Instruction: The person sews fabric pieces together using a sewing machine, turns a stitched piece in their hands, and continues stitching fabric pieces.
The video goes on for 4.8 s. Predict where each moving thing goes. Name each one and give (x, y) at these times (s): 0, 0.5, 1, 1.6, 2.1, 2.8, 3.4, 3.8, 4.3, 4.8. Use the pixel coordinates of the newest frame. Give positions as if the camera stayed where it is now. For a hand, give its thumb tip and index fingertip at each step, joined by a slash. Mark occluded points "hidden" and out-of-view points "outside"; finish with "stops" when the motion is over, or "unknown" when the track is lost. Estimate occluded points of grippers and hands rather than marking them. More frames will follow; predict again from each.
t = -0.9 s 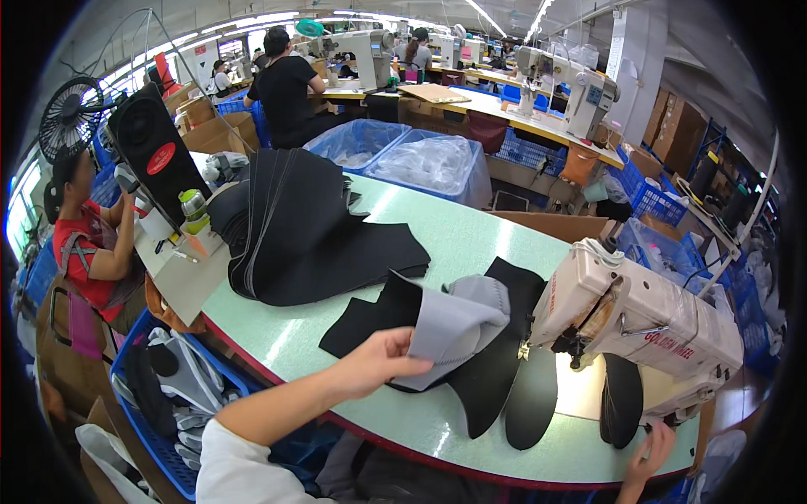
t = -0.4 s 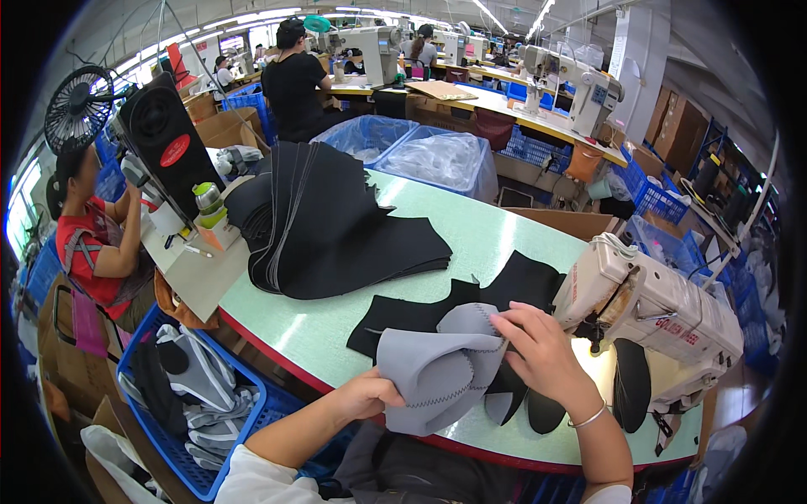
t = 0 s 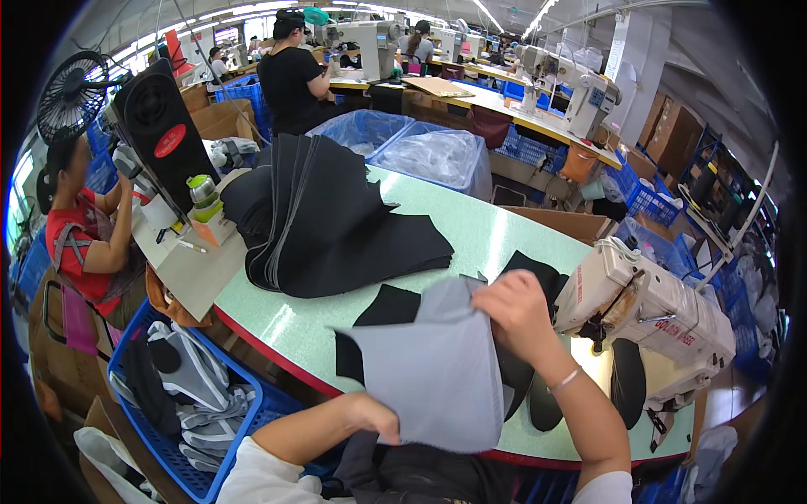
grey stitched fabric bootie: (435, 368) (449, 354) (415, 372) (432, 423) (460, 447) hidden hidden hidden hidden hidden
large black fabric panel: (514, 359) (514, 359) (514, 359) (514, 359) (514, 359) (514, 359) (480, 325) (478, 320) (479, 318) (484, 309)
black oval fabric sole piece: (543, 403) (543, 403) (543, 403) (543, 403) (543, 403) (543, 403) (543, 403) (554, 388) (555, 385) (557, 372)
left hand: (392, 434)/(443, 380) (426, 416)/(472, 380) (490, 351)/(526, 314) (473, 443)/(503, 416) (447, 468)/(478, 455) (465, 432)/(470, 436) (477, 424)/(509, 403) (487, 401)/(526, 361) (483, 404)/(531, 363) (494, 393)/(529, 358)
right hand: (488, 312)/(479, 306) (486, 406)/(473, 388) (400, 466)/(392, 455) (458, 486)/(466, 470) (517, 448)/(531, 455) unknown

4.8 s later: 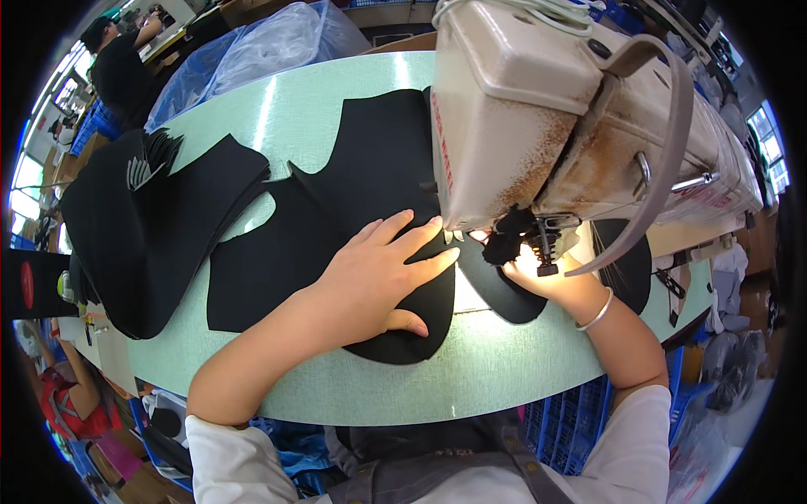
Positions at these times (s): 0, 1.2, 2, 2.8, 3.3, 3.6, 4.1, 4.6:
large black fabric panel: (347, 220) (344, 209) (342, 195) (345, 196) (349, 198) (348, 196) (342, 210) (359, 206)
black oval fabric sole piece: (497, 280) (480, 260) (475, 242) (474, 241) (473, 242) (470, 236) (470, 243) hidden
left hand: (418, 331)/(449, 261) (404, 322)/(428, 319) (415, 276)/(424, 276) (429, 276)/(431, 273) (432, 273)/(434, 269) (429, 274)/(431, 267) (417, 297)/(439, 282) (444, 282)/(449, 265)
right hand: (483, 262)/(482, 249) (496, 267)/(488, 243) (499, 256)/(488, 235) (492, 255)/(489, 232) (495, 267)/(483, 242) (492, 263)/(480, 239) (507, 258)/(504, 253) (513, 244)/(496, 236)

